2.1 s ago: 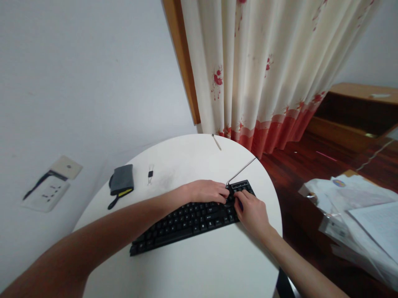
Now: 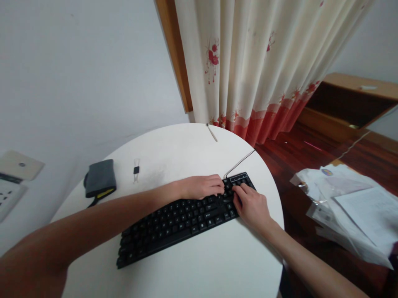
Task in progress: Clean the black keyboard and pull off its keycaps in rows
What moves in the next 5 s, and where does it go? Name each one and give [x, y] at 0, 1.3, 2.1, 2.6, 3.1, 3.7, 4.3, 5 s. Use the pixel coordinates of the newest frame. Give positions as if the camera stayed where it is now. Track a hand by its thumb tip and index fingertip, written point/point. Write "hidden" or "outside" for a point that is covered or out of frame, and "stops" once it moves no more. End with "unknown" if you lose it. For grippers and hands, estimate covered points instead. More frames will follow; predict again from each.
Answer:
purple cleaning cloth: hidden hidden hidden hidden hidden hidden [216, 207] [230, 184]
left hand: [218, 195]/[223, 201] [223, 201]/[224, 202] [223, 200]/[223, 201] [221, 200]/[224, 200] [222, 201]/[225, 202] [205, 194]/[223, 201] [144, 198]/[150, 193] [142, 204]/[149, 204]
right hand: [236, 194]/[233, 193] [237, 194]/[233, 192] [237, 194]/[233, 192] [237, 194]/[233, 193] [237, 194]/[233, 193] [237, 195]/[233, 193] [220, 198]/[215, 194] [231, 178]/[228, 180]

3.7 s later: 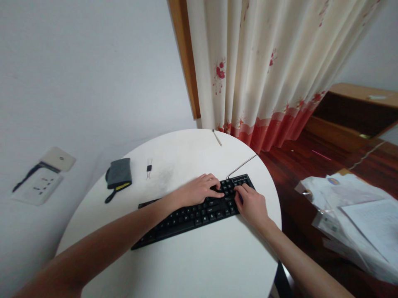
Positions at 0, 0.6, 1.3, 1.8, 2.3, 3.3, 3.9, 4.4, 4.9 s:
purple cleaning cloth: hidden [218, 197] [233, 180] [271, 175] [232, 136] [223, 140] stops
black wire keycap puller: [149, 168] [149, 168] [149, 168] [149, 168] [149, 168] [149, 168] [149, 168] [160, 174] [195, 182]
left hand: [208, 192]/[225, 198] [156, 191]/[161, 188] [154, 196]/[159, 198] [154, 196]/[160, 201] [152, 197]/[158, 204] [135, 231]/[147, 206] [149, 186]/[148, 183] [156, 184]/[156, 187] [155, 206]/[155, 210]
right hand: [238, 193]/[234, 192] [222, 194]/[217, 190] [232, 178]/[230, 180] [265, 161]/[265, 163] [226, 127]/[227, 127] [213, 160]/[212, 157] [213, 186]/[209, 179] [191, 187]/[185, 178] [182, 183]/[187, 190]

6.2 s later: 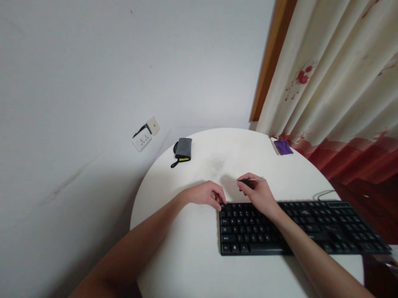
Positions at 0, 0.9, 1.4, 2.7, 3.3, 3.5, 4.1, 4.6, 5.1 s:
black wire keycap puller: [247, 182] [231, 199] [227, 195] [244, 181] [246, 179] [246, 179] [247, 179] [252, 176] [255, 174]
black keycap: hidden hidden hidden [231, 189] [219, 172] [208, 167] [203, 167] stops
left hand: [222, 215]/[225, 206] [221, 216]/[221, 204] [222, 217]/[222, 206] [231, 193]/[235, 189] [219, 174]/[218, 171] [208, 168]/[208, 165] [204, 170]/[203, 167] [202, 170]/[200, 166] [221, 180]/[223, 176]
right hand: [238, 183]/[238, 184] [225, 201]/[223, 207] [223, 198]/[221, 206] [237, 182]/[234, 190] [239, 180]/[235, 190] [239, 180]/[235, 189] [240, 179]/[236, 188] [245, 176]/[241, 185] [248, 174]/[244, 183]

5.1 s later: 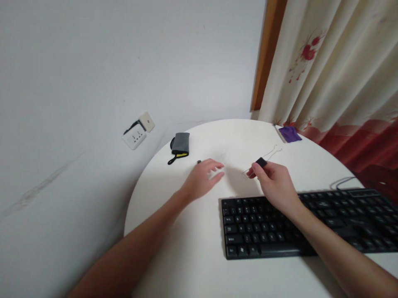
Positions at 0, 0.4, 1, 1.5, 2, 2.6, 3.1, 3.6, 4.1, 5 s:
black keyboard: [312, 223] [313, 222] [305, 227] stops
black wire keycap puller: [261, 163] [268, 159] [237, 188] [230, 195] [232, 185] [246, 171] [245, 171] [245, 173] stops
black keycap: hidden hidden hidden hidden hidden [234, 185] [238, 188] [212, 160] [208, 161] [208, 161]
left hand: [222, 174]/[223, 169] [249, 264]/[253, 200] [230, 211]/[228, 203] [232, 211]/[228, 204] [233, 209]/[228, 204] [237, 190]/[238, 185] [238, 191]/[242, 186] [213, 162]/[213, 160] [208, 163]/[208, 160] [198, 163]/[196, 162]
right hand: [252, 164]/[248, 175] [258, 160]/[256, 170] [233, 190]/[237, 201] [230, 199]/[228, 205] [230, 189]/[230, 199] [240, 173]/[237, 183] [241, 174]/[240, 186] [239, 176]/[238, 186] stops

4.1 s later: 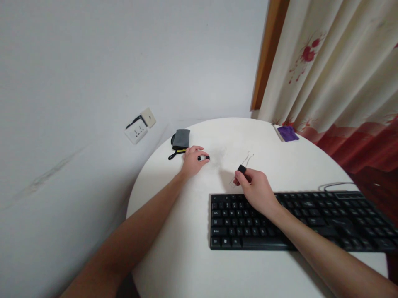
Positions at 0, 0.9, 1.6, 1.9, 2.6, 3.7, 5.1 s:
black wire keycap puller: [242, 170] [242, 170] [241, 170] [241, 170] [241, 170] [240, 170] [236, 188]
left hand: [208, 160]/[208, 157] [198, 160]/[195, 158] [205, 158]/[205, 156] [205, 159]/[204, 156] [204, 159]/[204, 156] [203, 159]/[203, 156] [231, 203]/[231, 198]
right hand: [236, 172]/[235, 182] [237, 173]/[235, 183] [236, 173]/[235, 184] [236, 173]/[235, 184] [236, 174]/[235, 184] [236, 174]/[235, 184] [234, 190]/[239, 200]

